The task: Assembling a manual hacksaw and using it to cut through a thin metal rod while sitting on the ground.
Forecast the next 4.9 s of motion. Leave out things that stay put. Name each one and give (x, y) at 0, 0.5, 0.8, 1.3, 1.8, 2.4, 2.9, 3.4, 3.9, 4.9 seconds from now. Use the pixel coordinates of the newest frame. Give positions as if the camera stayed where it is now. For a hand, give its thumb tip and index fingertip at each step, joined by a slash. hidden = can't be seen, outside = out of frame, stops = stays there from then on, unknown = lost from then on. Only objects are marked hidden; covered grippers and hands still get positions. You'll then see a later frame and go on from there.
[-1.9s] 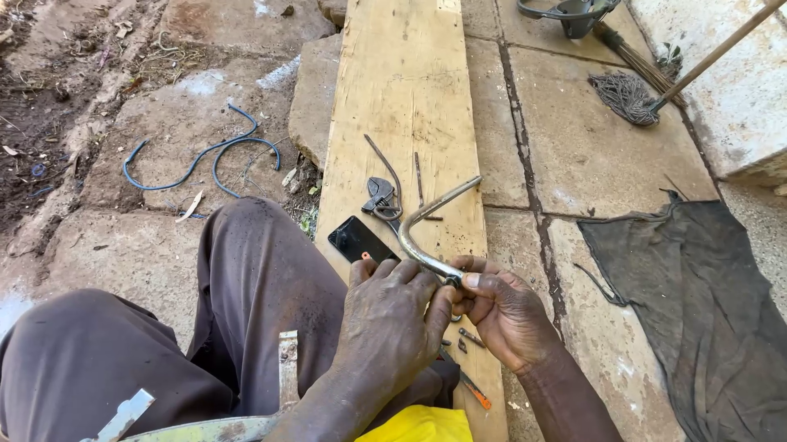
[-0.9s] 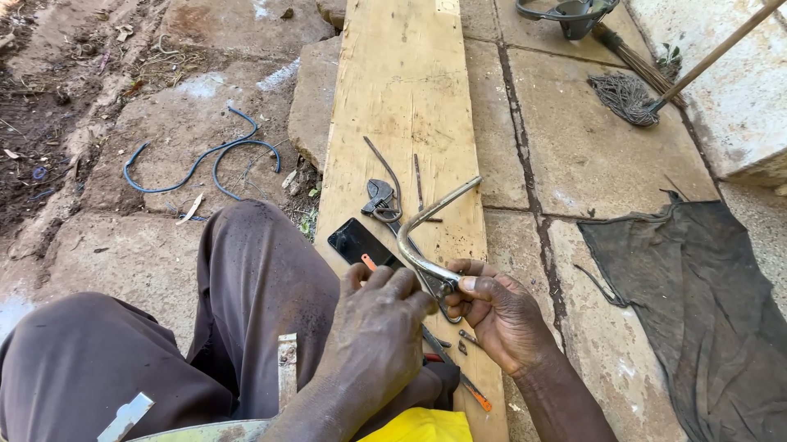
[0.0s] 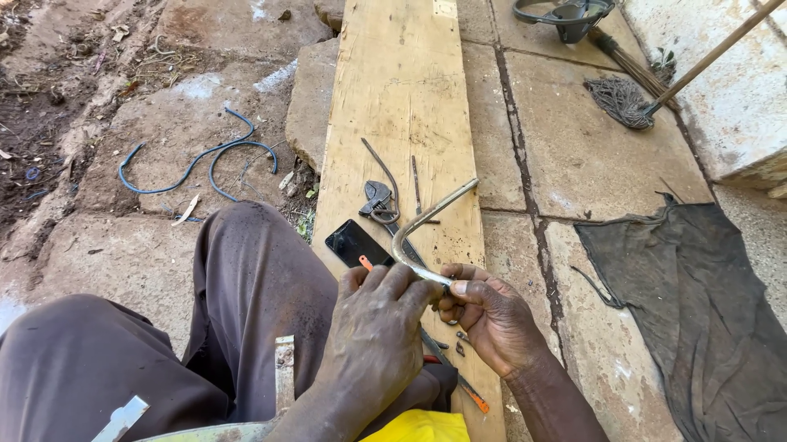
left hand: (417, 316)/(437, 289) (413, 326)/(449, 302) (410, 335)/(433, 310) (407, 328)/(421, 302) (419, 325)/(437, 284) (433, 334)/(442, 296) (422, 295)/(413, 313) (443, 316)/(446, 263) (445, 304)/(424, 305) (424, 305)/(422, 289)

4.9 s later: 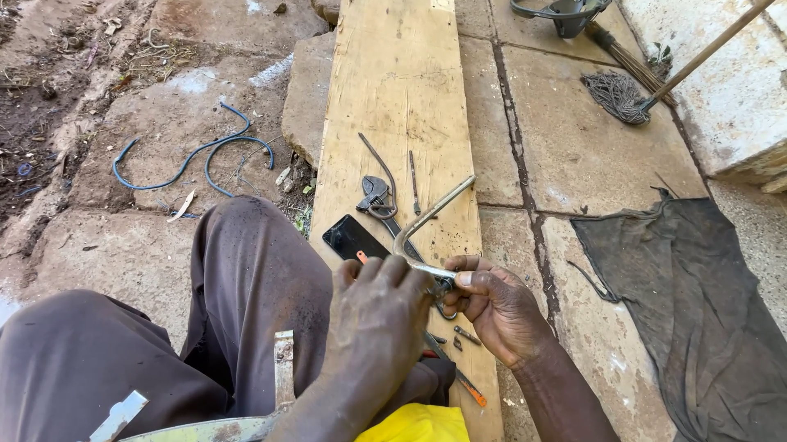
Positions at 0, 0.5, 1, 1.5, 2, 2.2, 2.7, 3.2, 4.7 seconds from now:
bent silver metal tube: (418, 222) (415, 225) (413, 225) (417, 225) (413, 227) (409, 224) (409, 222) (405, 212) (411, 218)
small threaded tension bolt: (446, 284) (439, 285) (438, 285) (436, 285) (435, 284) hidden hidden hidden (432, 271)
left hand: (426, 297)/(424, 281) (452, 309)/(421, 294) (424, 346)/(448, 290) (408, 308)/(429, 281) (440, 304)/(409, 280) (432, 293)/(406, 303) (422, 312)/(417, 289) (419, 313)/(415, 280) (413, 317)/(420, 271)
right hand: (466, 280)/(450, 266) (462, 282)/(446, 266) (460, 280)/(442, 265) (457, 279)/(444, 264) (457, 280)/(443, 264) (452, 284)/(435, 268) (455, 277)/(439, 261) (449, 285)/(435, 268) (455, 276)/(436, 258)

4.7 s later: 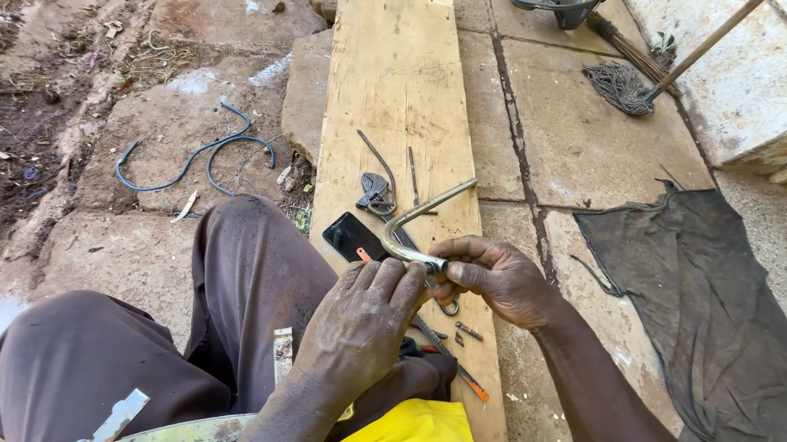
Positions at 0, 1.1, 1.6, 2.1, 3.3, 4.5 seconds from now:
bent silver metal tube: (409, 215) (441, 192) (173, 190) (147, 217) outside outside
small threaded tension bolt: (432, 268) (432, 230) (380, 232) (304, 236) hidden (281, 269)
metal wing nut: (428, 282) (427, 256) (331, 259) (331, 257) hidden (295, 269)
left hand: (412, 313)/(418, 267) (395, 241)/(394, 224) (265, 235)/(255, 141) (274, 228)/(303, 199) (254, 272)/(248, 258) (265, 266)/(251, 259)
right hand: (454, 272)/(435, 254) (422, 246)/(418, 193) (287, 261)/(238, 211) (299, 255)/(314, 163) (300, 273)/(277, 282) (288, 287)/(286, 268)

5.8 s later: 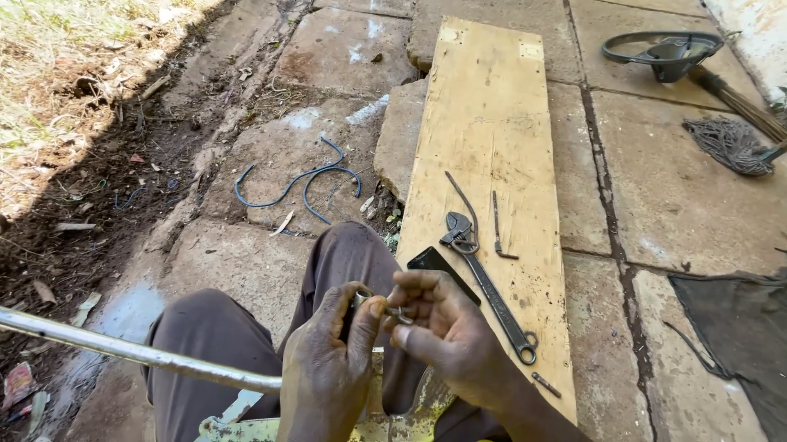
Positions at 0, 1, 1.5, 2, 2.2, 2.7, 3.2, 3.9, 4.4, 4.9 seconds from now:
bent silver metal tube: (166, 361) (169, 371) (176, 380) (253, 363) (251, 360) (250, 356) (247, 349) (250, 343) (248, 342) (247, 334)
small threaded tension bolt: (386, 309) (386, 310) (389, 308) (385, 307) (362, 303) (370, 299) (374, 305) (378, 304) (396, 312) (361, 300)
metal wing nut: (402, 316) (399, 315) (421, 321) (444, 326) (444, 326) (443, 322) (426, 327) hidden hidden hidden
small metal washer: hidden hidden hidden hidden (389, 308) (399, 311) (408, 314) (410, 313) (421, 312) hidden
left hand: (378, 308)/(371, 296) (378, 312)/(368, 295) (381, 311)/(368, 290) (368, 325)/(364, 266) (361, 321)/(371, 281) (372, 309)/(378, 291) (377, 316)/(385, 294) (383, 315)/(388, 294) (374, 311)/(380, 292) (368, 311)/(373, 291)
right hand: (404, 339)/(397, 282) (402, 335)/(403, 313) (410, 314)/(396, 308) (405, 321)/(394, 314) (405, 320)/(394, 315) (393, 320)/(392, 304) (402, 326)/(406, 304) (416, 332)/(409, 304) (430, 330)/(425, 298) (408, 328)/(383, 316)

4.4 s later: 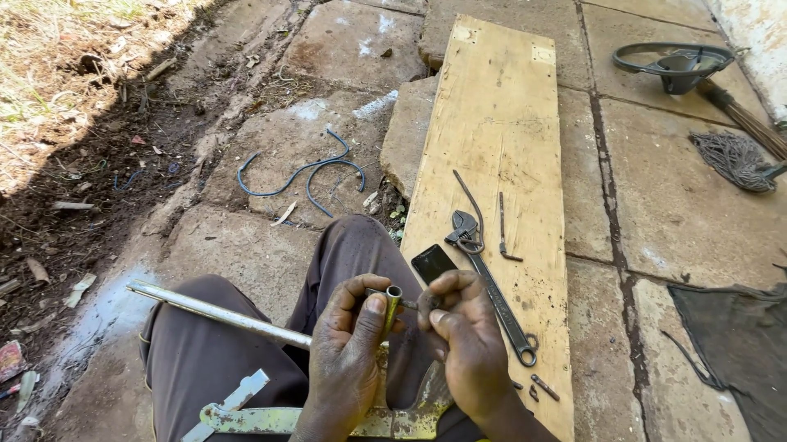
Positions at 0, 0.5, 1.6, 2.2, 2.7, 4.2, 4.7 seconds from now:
bent silver metal tube: (256, 325) (256, 318) (291, 304) (508, 198) (500, 206) stops
yellow hacksaw frame: (295, 421) (295, 421) (295, 421) (295, 421) (295, 421) (349, 417) (342, 417)
small threaded tension bolt: (403, 303) (369, 289) (388, 275) (360, 290) (367, 312) (363, 345) (371, 343)
left hand: (381, 301)/(388, 283) (375, 301)/(381, 281) (377, 286)/(387, 261) (337, 299)/(344, 274) (344, 316)/(351, 306) (350, 338)/(362, 354) (349, 352)/(365, 341)
right hand: (436, 322)/(433, 291) (414, 319)/(389, 307) (414, 307)/(405, 306) (595, 229)/(576, 231) (576, 267)/(569, 269) (457, 300)/(439, 285) (452, 298)/(433, 284)

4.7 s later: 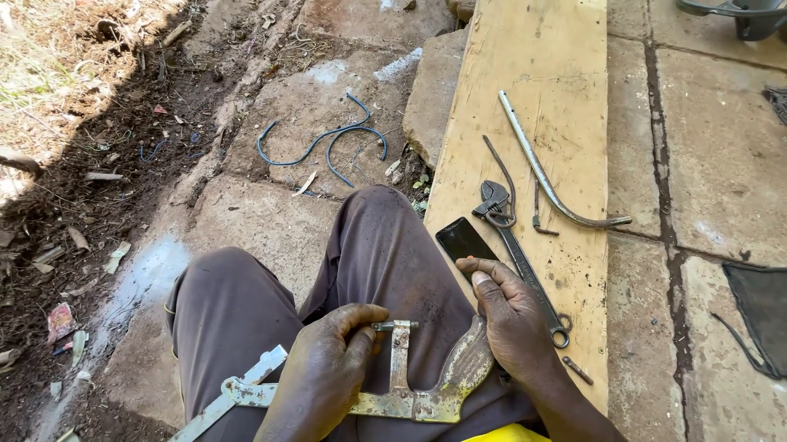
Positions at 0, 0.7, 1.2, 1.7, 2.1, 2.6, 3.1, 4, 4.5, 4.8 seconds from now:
yellow hacksaw frame: (365, 404) (354, 408) (350, 412) (349, 420) (355, 410) (340, 413) (323, 426) (312, 432) (320, 428) (326, 431)
small threaded tension bolt: (393, 325) (409, 323) (411, 324) (412, 323) (411, 319) stops
small metal washer: hidden hidden hidden hidden hidden (431, 316) (420, 317) (407, 318) stops
left hand: (371, 334)/(387, 322) (383, 329)/(395, 325) (382, 333)/(392, 321) (396, 337)/(398, 318) (393, 339)/(386, 291) (389, 339)/(388, 292) (384, 335)/(391, 310) (384, 335)/(394, 311) (387, 337)/(392, 307) (382, 331)/(394, 311)
right hand: (479, 280)/(459, 265) (475, 278)/(455, 264) (473, 280)/(453, 267) (479, 300)/(453, 280) (466, 319)/(448, 318) (455, 327)/(438, 323) (436, 325)/(417, 306) (422, 334)/(402, 280) (412, 334)/(400, 278) (471, 318)/(451, 261)

